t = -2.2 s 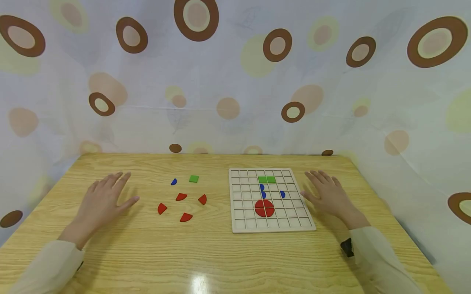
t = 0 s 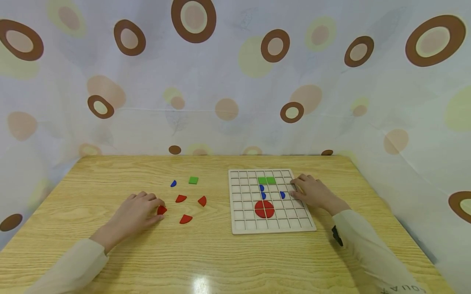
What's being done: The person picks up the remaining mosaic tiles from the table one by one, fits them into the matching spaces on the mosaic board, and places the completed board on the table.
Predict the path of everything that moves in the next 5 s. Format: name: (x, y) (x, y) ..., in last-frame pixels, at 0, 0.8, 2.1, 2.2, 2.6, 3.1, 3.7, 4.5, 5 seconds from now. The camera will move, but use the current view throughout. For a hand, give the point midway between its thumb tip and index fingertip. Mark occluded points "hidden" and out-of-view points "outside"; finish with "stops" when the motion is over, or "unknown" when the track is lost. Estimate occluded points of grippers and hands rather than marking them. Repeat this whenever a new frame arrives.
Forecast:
red quarter-circle tile: (161, 210) (162, 209) (161, 208) (161, 208) (162, 208) (168, 204) (185, 201) (220, 203) (238, 200)
left hand: (173, 211) (173, 210) (175, 206) (175, 207) (176, 206) (181, 202) (198, 201) (231, 201) (248, 198)

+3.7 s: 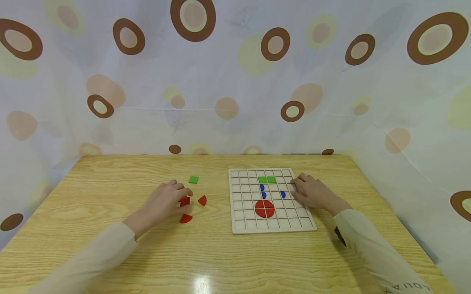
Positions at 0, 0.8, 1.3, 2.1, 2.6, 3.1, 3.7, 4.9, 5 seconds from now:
red quarter-circle tile: (185, 201) (220, 202) (238, 199) (265, 196) (276, 199) (280, 201) stops
left hand: (198, 201) (231, 200) (248, 198) (273, 194) (284, 196) (287, 199) stops

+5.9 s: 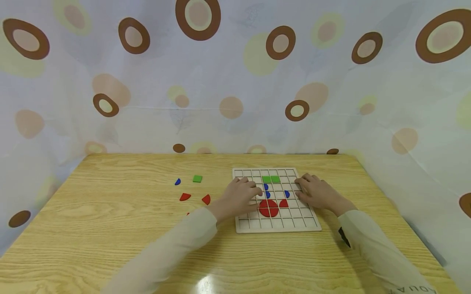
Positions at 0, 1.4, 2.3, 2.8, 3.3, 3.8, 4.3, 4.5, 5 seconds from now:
left hand: (264, 198) (207, 208) (197, 216) stops

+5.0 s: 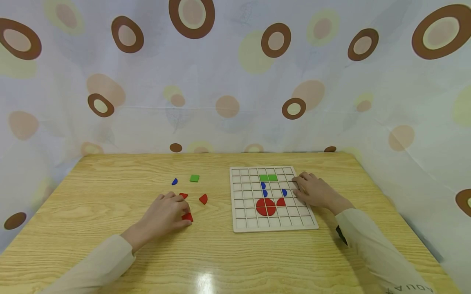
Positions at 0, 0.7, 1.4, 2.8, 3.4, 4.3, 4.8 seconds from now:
red quarter-circle tile: (188, 216) (193, 215) (220, 212) (275, 209) (283, 210) stops
left hand: (197, 217) (202, 214) (228, 212) (281, 209) (287, 210) stops

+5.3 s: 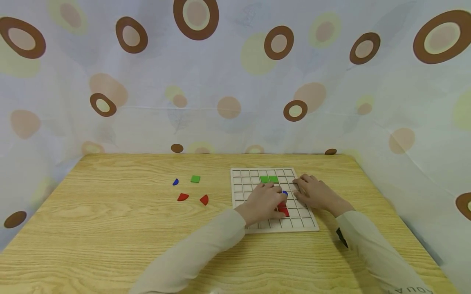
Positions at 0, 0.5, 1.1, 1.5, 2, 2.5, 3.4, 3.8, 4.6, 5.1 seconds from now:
red quarter-circle tile: (205, 199) (205, 199) (205, 199) (205, 199) (205, 199) (204, 199) (204, 199) (205, 199) (206, 200) (215, 196)
left hand: (288, 208) (272, 205) (246, 200) (230, 199) (215, 197) (212, 200) (212, 200) (213, 200) (213, 199) (222, 196)

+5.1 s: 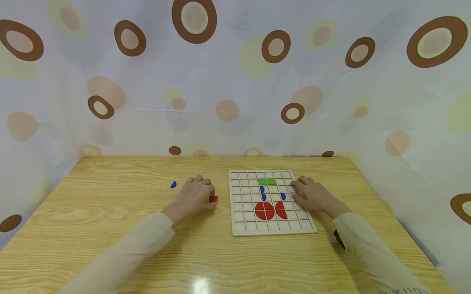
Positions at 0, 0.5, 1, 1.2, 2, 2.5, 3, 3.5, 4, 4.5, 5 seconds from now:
red quarter-circle tile: (213, 198) (232, 200) (256, 201) (266, 203) (287, 211) (291, 213) stops
left hand: (220, 198) (239, 200) (260, 201) (270, 202) (290, 211) (294, 213) (295, 213) (295, 213) (295, 212) (295, 211) (290, 208)

